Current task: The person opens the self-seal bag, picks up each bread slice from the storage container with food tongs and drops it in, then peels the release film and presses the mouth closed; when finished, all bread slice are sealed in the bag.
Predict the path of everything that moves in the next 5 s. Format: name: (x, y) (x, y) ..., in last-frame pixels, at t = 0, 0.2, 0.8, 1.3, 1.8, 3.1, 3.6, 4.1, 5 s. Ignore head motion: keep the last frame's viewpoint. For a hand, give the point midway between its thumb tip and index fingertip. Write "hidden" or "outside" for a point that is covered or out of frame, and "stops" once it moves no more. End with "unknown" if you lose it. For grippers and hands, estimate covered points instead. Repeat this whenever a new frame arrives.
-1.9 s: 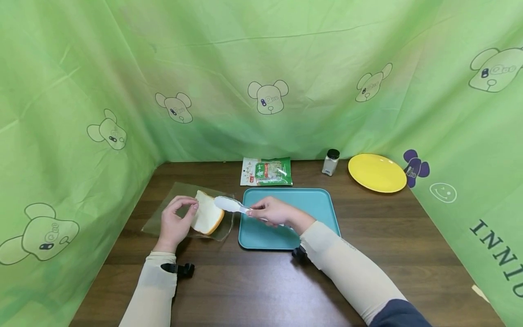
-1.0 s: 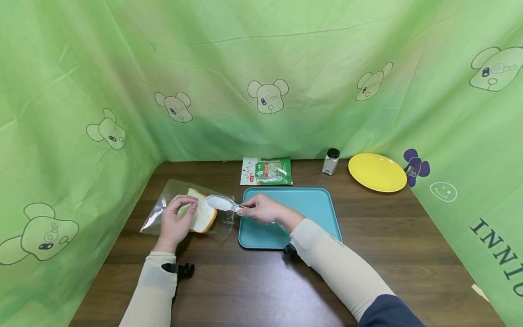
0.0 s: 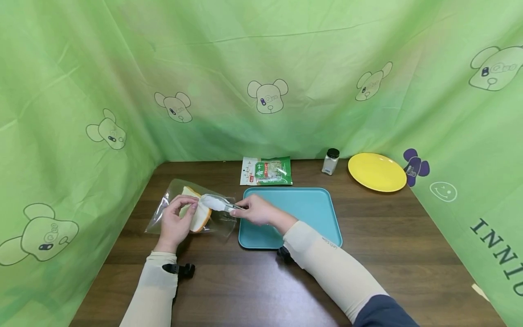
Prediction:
white and steel food tongs: (233, 209) (232, 209) (231, 210) (231, 209) (233, 209) (266, 200) (281, 194) (303, 192) (342, 192)
right hand: (233, 213) (232, 213) (230, 214) (232, 213) (233, 212) (268, 203) (285, 197) (307, 197) (346, 194)

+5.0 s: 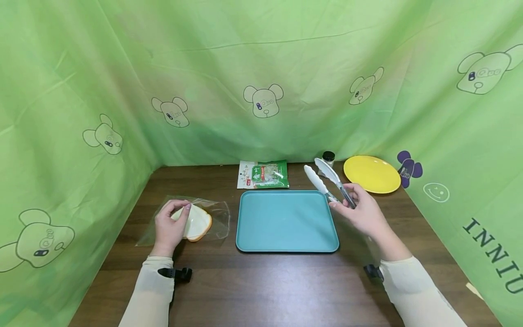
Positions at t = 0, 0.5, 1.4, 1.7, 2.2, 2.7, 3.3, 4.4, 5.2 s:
white and steel food tongs: (337, 194) (357, 198) (373, 207) (370, 215) (370, 221) (370, 225) stops
left hand: (190, 206) (190, 206) (190, 206) (190, 206) (190, 206) (190, 206) (191, 206) (197, 210) (204, 217)
right hand: (341, 196) (361, 199) (376, 206) (375, 211) (375, 219) (376, 223) stops

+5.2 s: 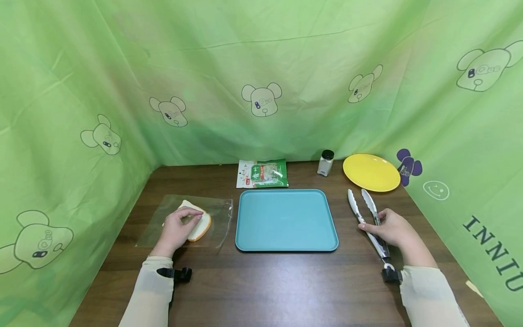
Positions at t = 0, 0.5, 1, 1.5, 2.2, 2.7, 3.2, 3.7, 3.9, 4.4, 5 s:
left hand: (204, 217) (204, 216) (204, 216) (204, 212) (209, 199) (215, 194) (222, 194) (227, 199) (227, 200) (226, 203) (218, 197)
right hand: (378, 223) (378, 223) (379, 221) (378, 216) (361, 206) (333, 207) (303, 211) (275, 222) (266, 226) (258, 231) (251, 235)

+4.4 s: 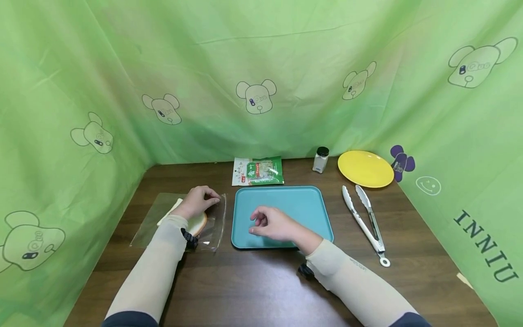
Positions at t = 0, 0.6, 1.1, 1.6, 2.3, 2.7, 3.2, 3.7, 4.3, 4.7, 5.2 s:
left hand: (221, 201) (214, 195) stops
right hand: (254, 228) (247, 232) (243, 234) (237, 216) (228, 201) (224, 194) stops

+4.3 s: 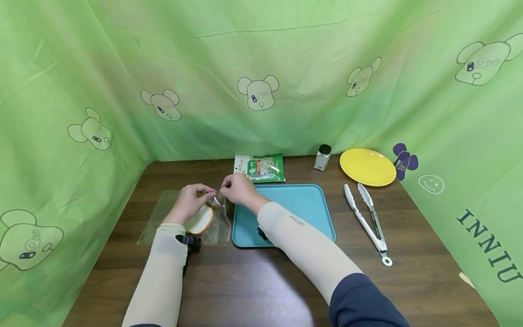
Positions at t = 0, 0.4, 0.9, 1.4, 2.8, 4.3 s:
thin clear release film strip: (229, 215) (230, 215) (230, 215) (230, 217) (243, 216) (280, 246)
right hand: (224, 192) (226, 190) (226, 190) (232, 193) (264, 212) (320, 249)

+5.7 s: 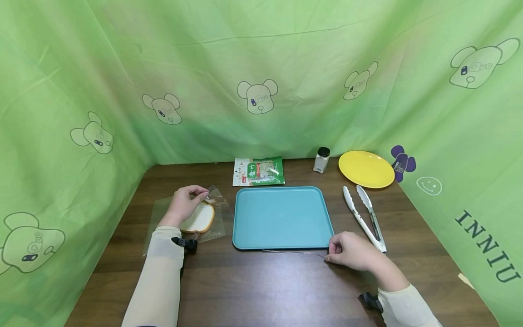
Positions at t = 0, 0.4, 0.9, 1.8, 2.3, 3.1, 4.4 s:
bread slice: (198, 216) (198, 216) (197, 217) (194, 216) (191, 216) (186, 215) (198, 205)
clear self-seal bag: (189, 218) (189, 218) (189, 219) (188, 218) (187, 216) (186, 212) (196, 204)
left hand: (209, 194) (209, 194) (209, 193) (205, 191) (202, 188) (196, 183) (190, 175)
right hand: (334, 261) (334, 260) (328, 249) (302, 237) (282, 224) (262, 218) (242, 215)

